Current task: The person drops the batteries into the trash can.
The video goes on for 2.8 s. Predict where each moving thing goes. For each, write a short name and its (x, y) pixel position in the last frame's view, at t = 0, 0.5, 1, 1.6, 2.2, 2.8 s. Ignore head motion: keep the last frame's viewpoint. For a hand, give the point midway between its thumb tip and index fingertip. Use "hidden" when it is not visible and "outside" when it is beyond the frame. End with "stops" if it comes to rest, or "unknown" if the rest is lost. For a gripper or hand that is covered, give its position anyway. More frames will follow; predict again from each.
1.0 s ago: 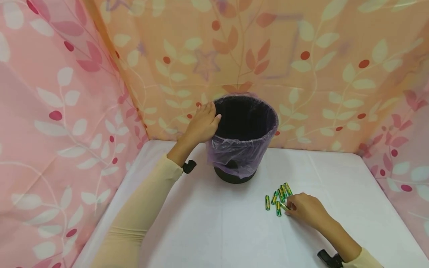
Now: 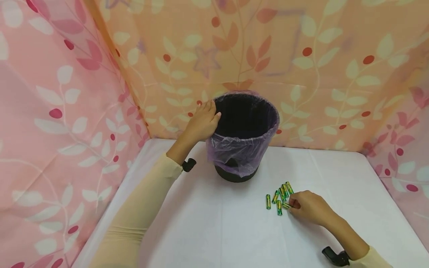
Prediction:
green and gold battery: (287, 206) (290, 192) (291, 177) (277, 156) (267, 125) (259, 118)
right hand: (290, 212) (292, 195) (293, 180) (279, 159) (269, 126) (260, 116)

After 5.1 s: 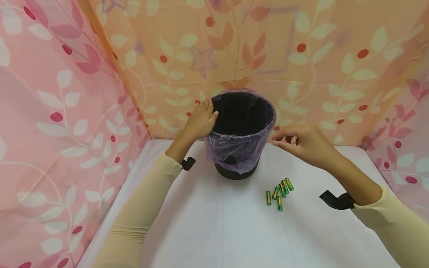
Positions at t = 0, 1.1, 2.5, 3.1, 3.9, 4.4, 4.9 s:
green and gold battery: (290, 184) (290, 184) (290, 184) (291, 185) (292, 172) (287, 167) (282, 161)
right hand: (274, 144) (291, 181) (288, 187) (290, 187) (293, 176) (287, 170) (282, 164)

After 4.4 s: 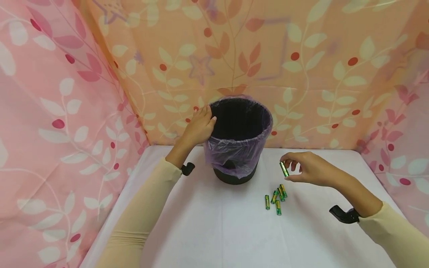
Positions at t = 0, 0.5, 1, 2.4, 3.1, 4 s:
green and gold battery: (284, 170) (279, 163) (272, 150) (245, 118) (238, 122) hidden
right hand: (284, 173) (279, 167) (271, 154) (246, 121) (238, 125) (240, 122)

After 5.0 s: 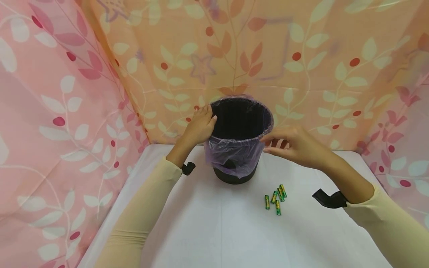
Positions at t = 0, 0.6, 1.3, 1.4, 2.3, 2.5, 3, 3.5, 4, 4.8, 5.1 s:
right hand: (264, 150) (274, 169) (277, 196) (276, 198) (275, 205) (275, 207) (277, 208) (278, 209) (279, 212) (281, 219) (282, 220)

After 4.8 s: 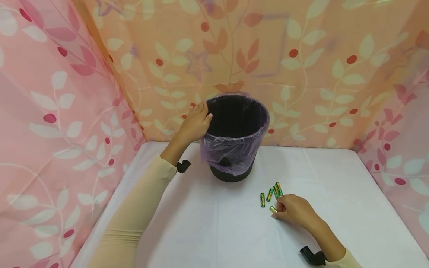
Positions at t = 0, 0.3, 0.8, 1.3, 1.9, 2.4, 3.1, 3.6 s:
green and gold battery: (275, 211) (275, 213) (274, 211) (274, 211) (273, 208) (273, 202) (275, 194) (275, 177)
right hand: (276, 217) (277, 219) (277, 217) (276, 217) (276, 212) (275, 205) (275, 196) (276, 178)

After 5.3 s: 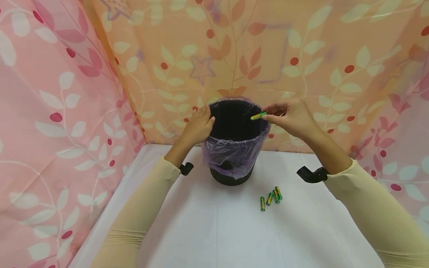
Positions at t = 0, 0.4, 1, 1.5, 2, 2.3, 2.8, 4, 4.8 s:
green and gold battery: (259, 116) (247, 129) hidden hidden hidden hidden hidden hidden hidden
right hand: (262, 115) (254, 116) (262, 134) (263, 159) (264, 181) (264, 190) (265, 201) (266, 211) (264, 214)

